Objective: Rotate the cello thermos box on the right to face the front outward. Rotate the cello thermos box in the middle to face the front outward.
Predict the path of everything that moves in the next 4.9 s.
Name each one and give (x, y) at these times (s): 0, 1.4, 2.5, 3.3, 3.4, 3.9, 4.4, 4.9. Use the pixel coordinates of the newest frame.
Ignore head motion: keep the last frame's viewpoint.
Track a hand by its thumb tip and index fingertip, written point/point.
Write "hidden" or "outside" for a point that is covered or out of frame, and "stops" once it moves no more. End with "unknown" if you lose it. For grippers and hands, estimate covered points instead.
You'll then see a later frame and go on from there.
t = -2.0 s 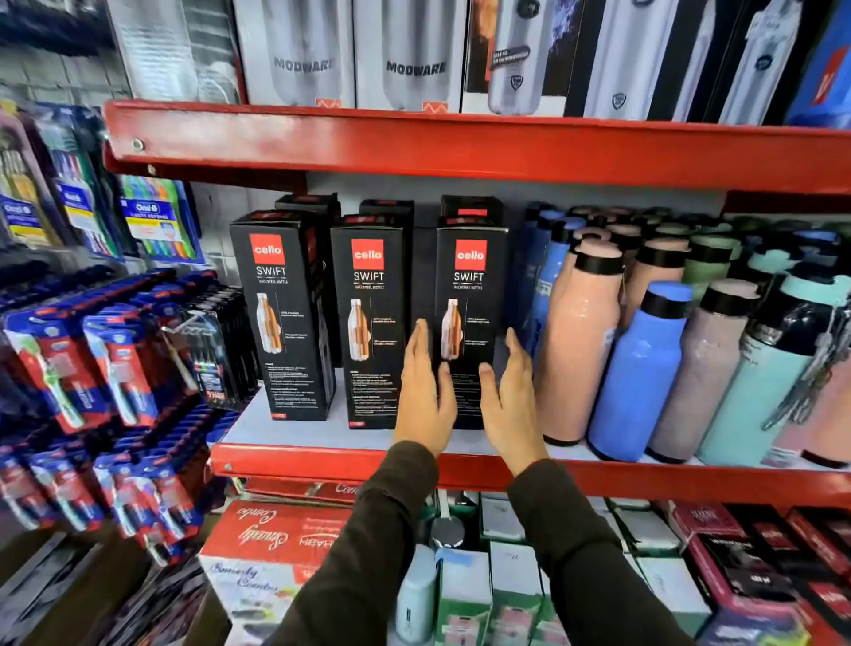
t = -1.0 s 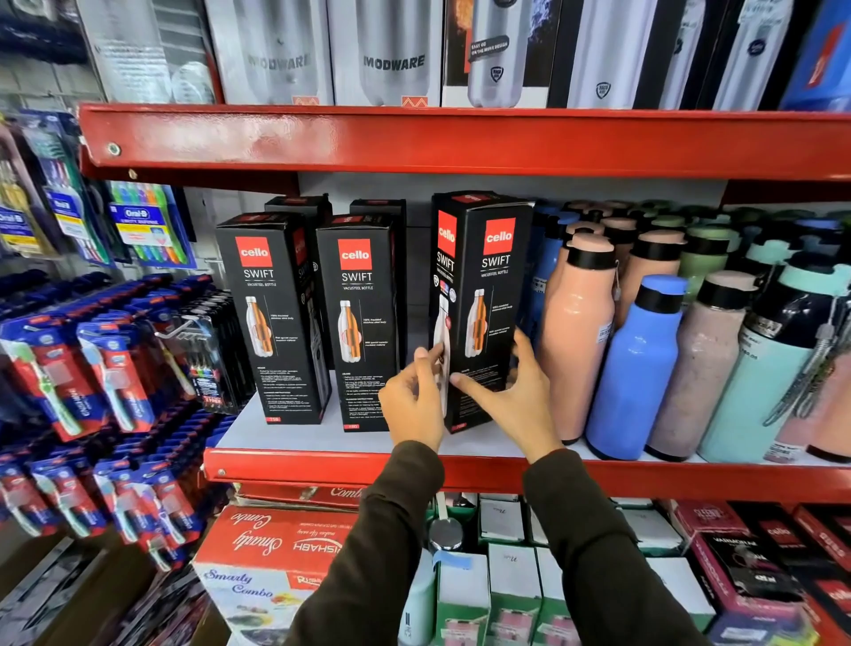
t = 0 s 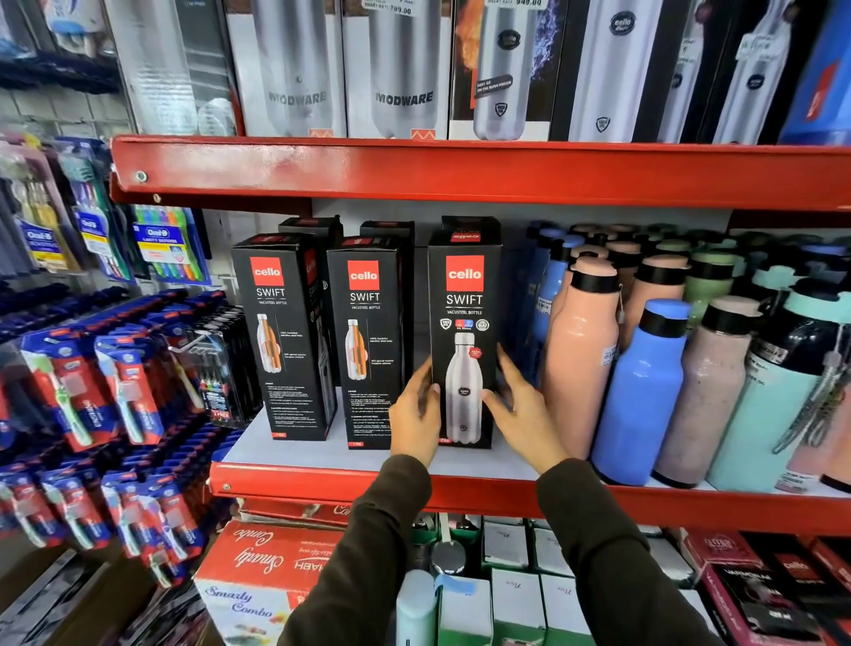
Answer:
left hand: (435, 389)/(433, 357) (404, 376)/(411, 350) (315, 368)/(349, 370) (333, 392)/(333, 373) (335, 393)/(336, 371) (345, 396)/(346, 372) (341, 399)/(342, 379) (258, 375)/(242, 347)
right hand: (483, 392)/(494, 340) (449, 382)/(459, 364) (348, 401)/(397, 364) (365, 395)/(404, 342) (374, 397)/(399, 344) (396, 396)/(407, 358) (394, 398)/(403, 384) (318, 386)/(323, 362)

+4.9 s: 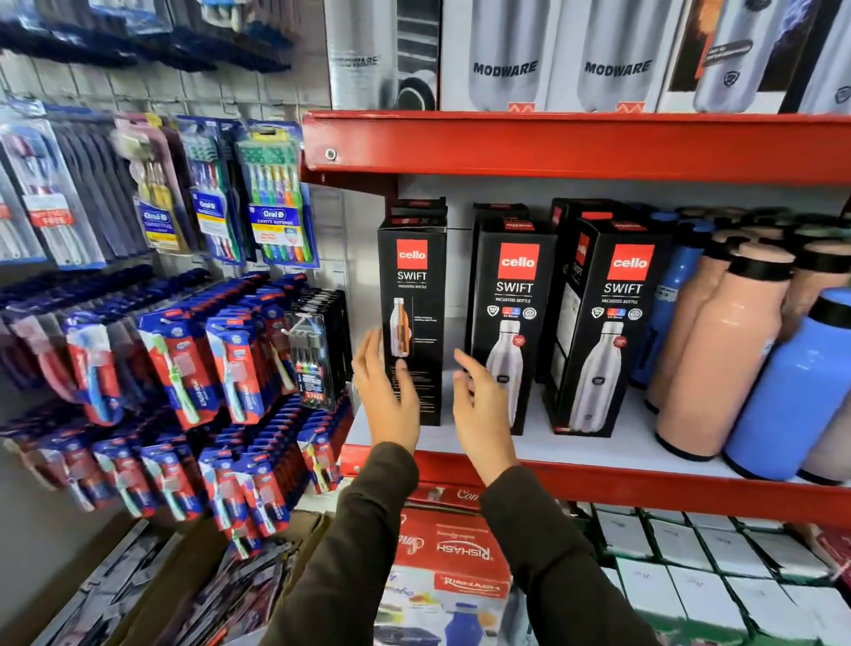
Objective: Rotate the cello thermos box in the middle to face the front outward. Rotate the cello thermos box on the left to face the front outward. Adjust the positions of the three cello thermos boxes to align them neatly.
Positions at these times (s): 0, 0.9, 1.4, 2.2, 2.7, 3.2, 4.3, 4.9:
black Cello Swift thermos box: (412, 326) (411, 318) (407, 324) (409, 328) (411, 329) (407, 342) stops
left hand: (397, 361)/(379, 332) (363, 351)/(381, 346) (368, 359)/(371, 339) (381, 370)/(378, 344) (379, 368)/(378, 352) (376, 385)/(376, 368) (488, 369)/(478, 330) (471, 365)/(473, 355)
right hand: (458, 374)/(456, 350) (379, 385)/(433, 340) (397, 385)/(425, 332) (430, 382)/(439, 334) (429, 368)/(436, 346) (430, 387)/(437, 366) (529, 374)/(546, 351) (533, 376)/(534, 361)

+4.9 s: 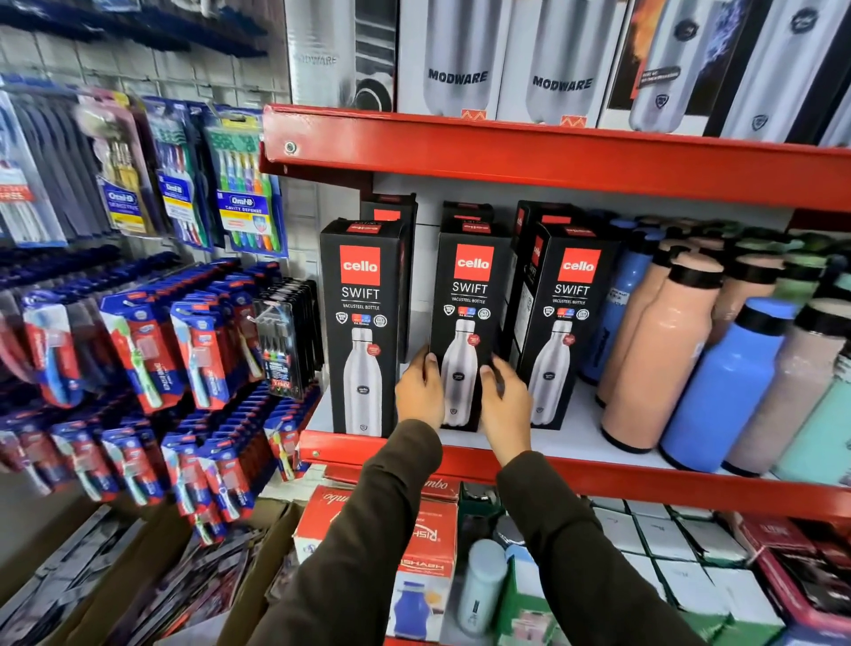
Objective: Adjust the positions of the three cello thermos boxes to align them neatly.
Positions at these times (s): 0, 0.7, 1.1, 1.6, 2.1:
left hand: (428, 357)/(432, 347) (426, 380)/(425, 369) (431, 382)/(416, 358) (552, 364)/(544, 327) (527, 360)/(527, 363)
right hand: (486, 369)/(490, 355) (489, 394)/(493, 376) (502, 392)/(513, 369) (581, 371)/(596, 349) (577, 370)/(576, 358)

